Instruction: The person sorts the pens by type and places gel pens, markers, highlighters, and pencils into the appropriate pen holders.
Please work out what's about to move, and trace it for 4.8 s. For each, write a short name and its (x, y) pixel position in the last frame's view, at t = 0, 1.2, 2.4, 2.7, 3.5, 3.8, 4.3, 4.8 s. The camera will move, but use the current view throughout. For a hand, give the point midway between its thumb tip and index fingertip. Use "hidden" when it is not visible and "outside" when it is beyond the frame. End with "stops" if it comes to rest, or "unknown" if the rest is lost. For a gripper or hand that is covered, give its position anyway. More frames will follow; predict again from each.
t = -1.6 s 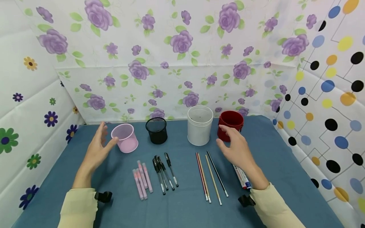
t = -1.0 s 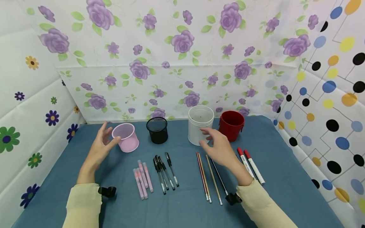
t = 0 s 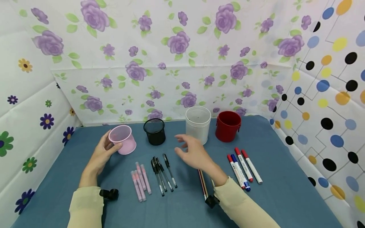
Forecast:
pink highlighter: (136, 186) (136, 186) (136, 185) (134, 184) (132, 181) (133, 179) (133, 172) (137, 157)
right hand: (173, 142) (149, 158) (135, 184) (134, 186) (133, 183) (133, 180) (133, 172) (136, 156)

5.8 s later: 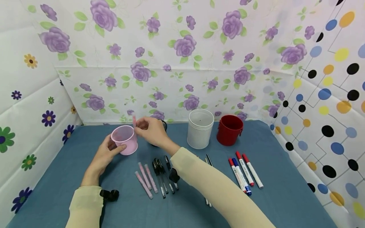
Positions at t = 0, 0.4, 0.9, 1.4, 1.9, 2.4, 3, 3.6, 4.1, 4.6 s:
pink highlighter: (135, 129) (132, 125) (131, 124) (127, 125) (127, 127) (127, 128) (123, 138) stops
right hand: (134, 127) (132, 124) (131, 122) (126, 123) (125, 126) (126, 127) (129, 126) (135, 129) (139, 138) (142, 151)

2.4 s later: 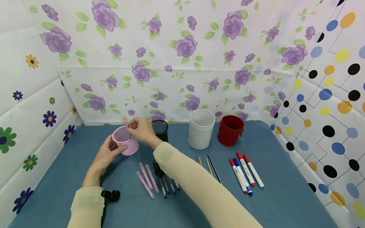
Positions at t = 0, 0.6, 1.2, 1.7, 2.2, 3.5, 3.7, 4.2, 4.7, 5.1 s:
pink highlighter: (128, 129) (124, 138) stops
right hand: (127, 128) (130, 126) (136, 129) (141, 138) (143, 151) (142, 178) (142, 181) (141, 185) (139, 186) (137, 180)

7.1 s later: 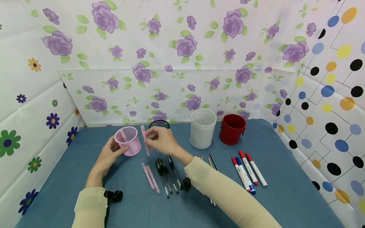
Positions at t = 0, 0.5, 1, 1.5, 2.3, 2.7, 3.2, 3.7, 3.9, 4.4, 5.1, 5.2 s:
pink highlighter: (145, 141) (144, 134) (140, 127) (136, 123) (133, 124) (134, 127) (134, 129) (129, 137) stops
right hand: (144, 138) (142, 130) (138, 123) (135, 119) (132, 121) (132, 124) (132, 126) (132, 127) (132, 126) (138, 126) (145, 148) (145, 152)

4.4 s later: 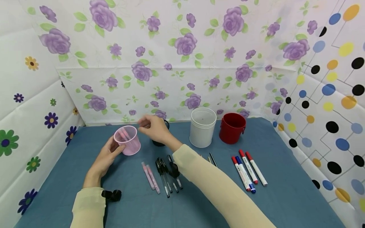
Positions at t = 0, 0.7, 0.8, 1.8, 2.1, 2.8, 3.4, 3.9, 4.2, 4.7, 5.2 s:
pink highlighter: (148, 176) (148, 176) (148, 176) (148, 176) (148, 176) (145, 179) (143, 177) (146, 161) (149, 156) (153, 149) (153, 146)
right hand: (138, 126) (144, 148) (144, 152) (144, 166) (145, 171) (146, 181) (144, 177) (148, 165) (150, 159) (153, 152) (152, 149)

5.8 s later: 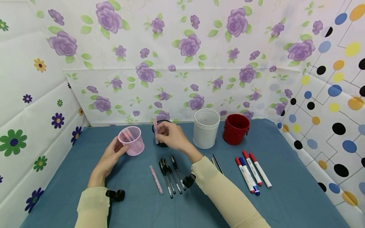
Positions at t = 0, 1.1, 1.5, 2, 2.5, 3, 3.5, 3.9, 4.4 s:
pink highlighter: (156, 131) (139, 119) (138, 122) (136, 124) (135, 126) (133, 135) stops
right hand: (155, 133) (138, 120) (137, 123) (135, 126) (135, 127) (136, 127) (143, 126) (149, 132) (154, 142)

